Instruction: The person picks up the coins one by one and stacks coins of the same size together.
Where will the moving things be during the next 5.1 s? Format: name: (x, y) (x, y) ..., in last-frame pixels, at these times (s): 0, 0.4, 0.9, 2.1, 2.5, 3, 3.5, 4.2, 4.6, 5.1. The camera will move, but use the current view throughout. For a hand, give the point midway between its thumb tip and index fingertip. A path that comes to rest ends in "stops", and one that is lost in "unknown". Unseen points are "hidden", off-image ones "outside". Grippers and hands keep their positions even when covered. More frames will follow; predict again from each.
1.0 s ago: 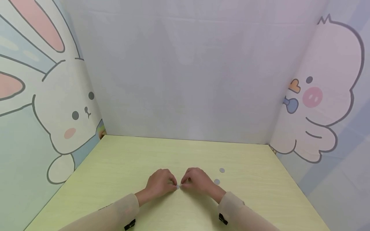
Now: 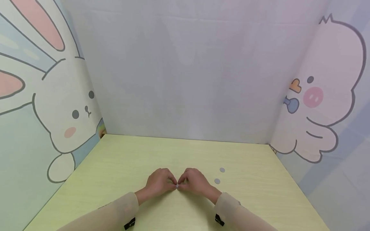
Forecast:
right hand: (177, 188) (180, 188) (179, 189) (179, 190) (179, 190) (179, 190) (179, 190) (200, 182) (210, 181) (218, 182)

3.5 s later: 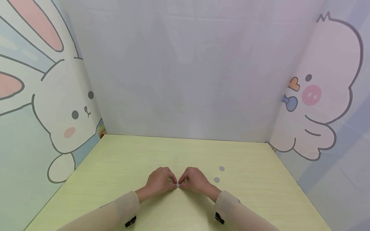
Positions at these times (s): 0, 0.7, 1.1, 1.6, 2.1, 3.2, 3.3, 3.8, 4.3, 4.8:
large silver coin: (217, 180) (217, 180) (217, 180) (217, 180) (217, 180) (215, 181) (213, 182) (210, 184) (206, 186) (200, 187)
right hand: (179, 188) (199, 181) (209, 180) (217, 181) (222, 183) (217, 184) (216, 185) (212, 187) (207, 188) (202, 189)

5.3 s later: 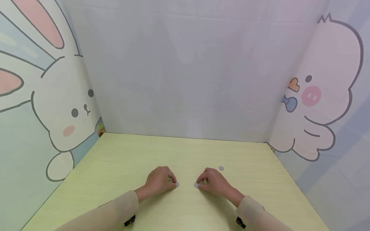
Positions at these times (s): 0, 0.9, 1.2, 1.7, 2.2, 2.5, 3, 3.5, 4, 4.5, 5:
left hand: (176, 189) (175, 189) (176, 189) (176, 188) (185, 186) (190, 187) (192, 187) (193, 187) stops

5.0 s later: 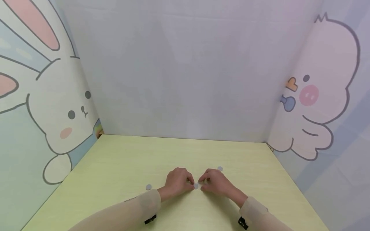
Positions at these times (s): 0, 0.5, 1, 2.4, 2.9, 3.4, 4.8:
large silver coin: (220, 169) (220, 169) (220, 168) (219, 168) (219, 169) (213, 174) (196, 184)
right hand: (201, 187) (222, 173) (223, 171) (220, 171) (221, 172) (215, 176) (197, 187)

